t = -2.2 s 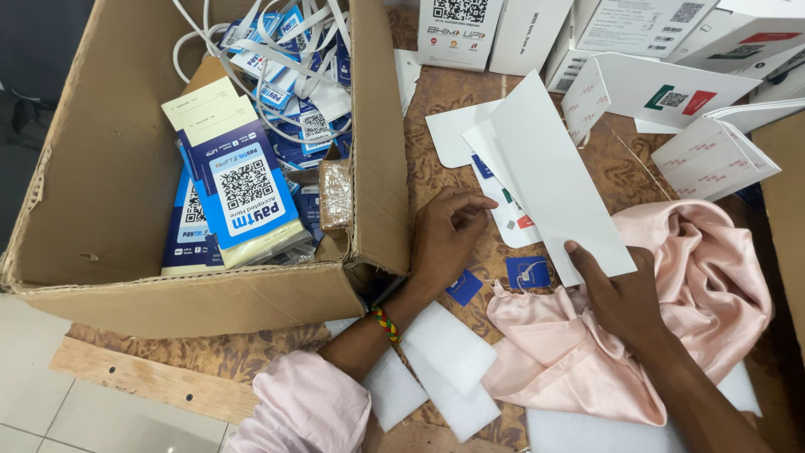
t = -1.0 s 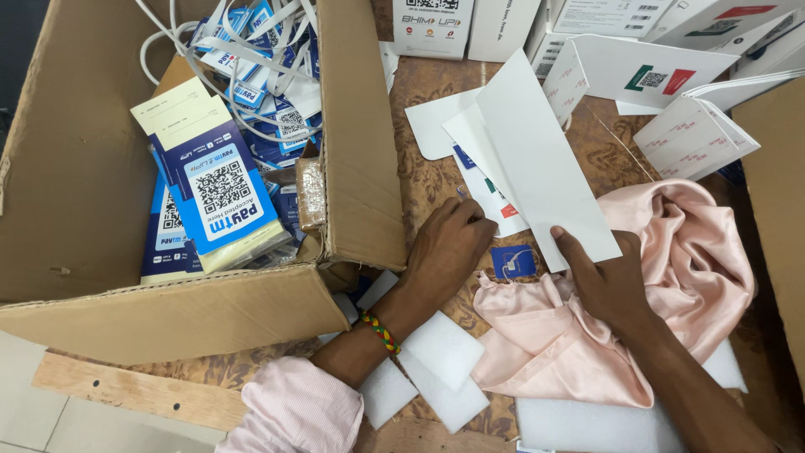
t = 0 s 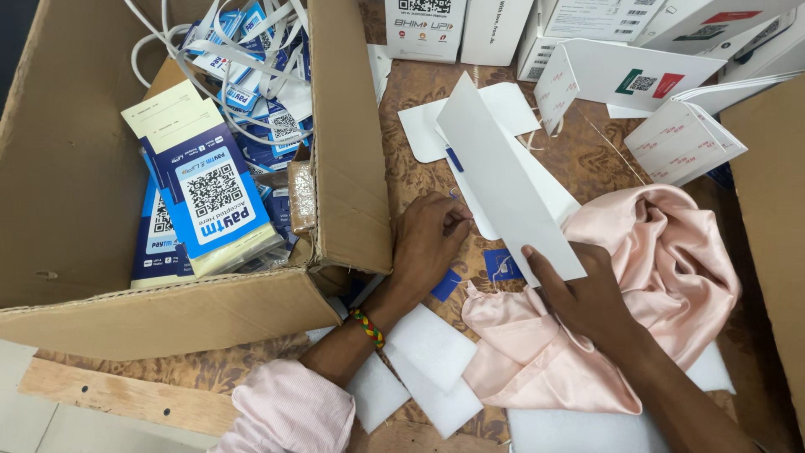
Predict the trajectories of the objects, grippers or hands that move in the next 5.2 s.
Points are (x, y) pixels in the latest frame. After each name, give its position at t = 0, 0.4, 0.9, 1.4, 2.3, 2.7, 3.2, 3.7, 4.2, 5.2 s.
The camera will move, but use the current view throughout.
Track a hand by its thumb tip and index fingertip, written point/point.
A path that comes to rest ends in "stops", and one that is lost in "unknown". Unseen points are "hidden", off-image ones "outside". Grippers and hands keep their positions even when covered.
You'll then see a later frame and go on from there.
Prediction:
white folded card stand: (513, 180) (502, 190) (500, 192) (503, 185) (514, 180) (508, 184) (521, 190) (505, 192) (498, 195) (494, 193)
right hand: (532, 254)/(533, 267) (519, 266)/(515, 252) (517, 262)/(519, 261) (524, 268)/(518, 256) (534, 248)/(533, 263) (527, 252)/(527, 269) (547, 238)/(543, 229) (530, 259)/(528, 271) (519, 268)/(521, 271) (524, 261)/(526, 276)

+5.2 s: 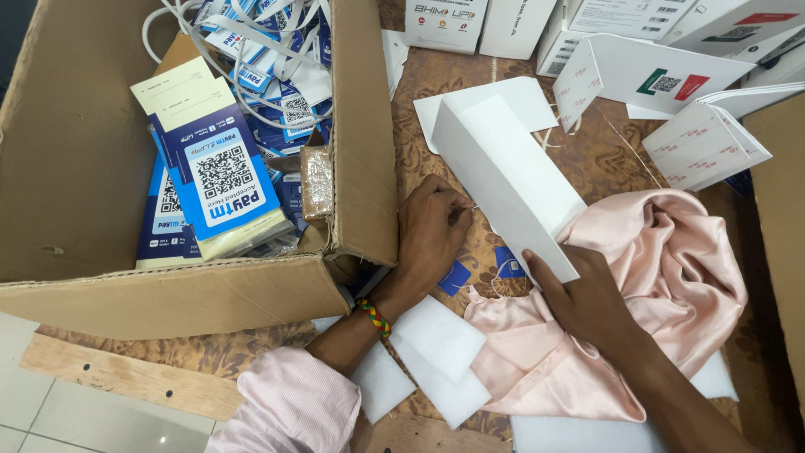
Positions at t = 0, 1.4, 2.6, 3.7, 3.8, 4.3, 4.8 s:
white folded card stand: (508, 187) (522, 176) (521, 175) (504, 187) (509, 190) (529, 180) (508, 187)
left hand: (468, 213)/(465, 207) (468, 212)/(463, 207) (471, 214)/(465, 208) (471, 213)/(463, 208) (472, 210)/(464, 205) (474, 205)/(474, 191) (482, 202)/(481, 199)
right hand: (536, 258)/(537, 272) (543, 252)/(542, 268) (537, 260)/(535, 261) (530, 262)/(537, 276) (531, 261)/(534, 272) (550, 238)/(560, 223) (539, 255)/(555, 195)

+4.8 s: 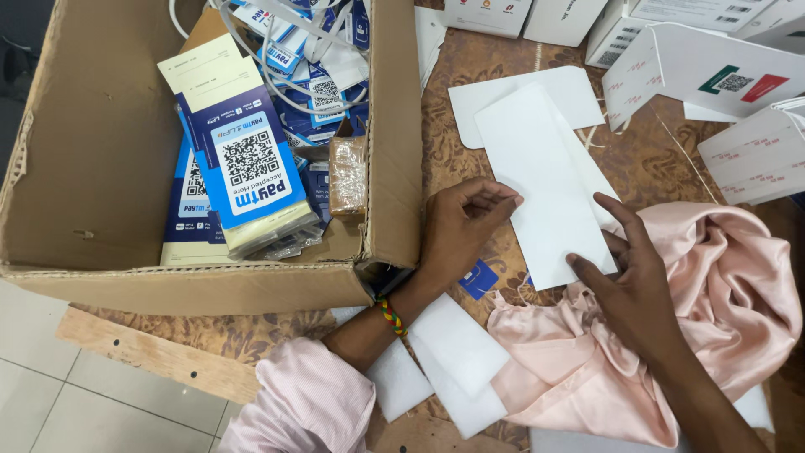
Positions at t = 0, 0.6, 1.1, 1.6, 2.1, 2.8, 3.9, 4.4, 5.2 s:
tiny SIM-like chip: (518, 199) (522, 205) (523, 212) (523, 207) (532, 215) (544, 227) (565, 262) stops
left hand: (516, 202)/(514, 198) (520, 210)/(519, 205) (521, 217)/(516, 209) (521, 212)/(524, 203) (517, 208)/(523, 204) (532, 231)/(544, 221) (553, 265)/(560, 243) (556, 270)/(563, 243) (554, 269)/(564, 237)
right hand: (571, 262)/(596, 199) (568, 267)/(590, 206) (567, 268)/(589, 207) (564, 266)/(586, 205) (566, 265)/(591, 205) (570, 258)/(576, 237) (571, 268)/(582, 256) (574, 268)/(583, 254) (575, 269)/(574, 248)

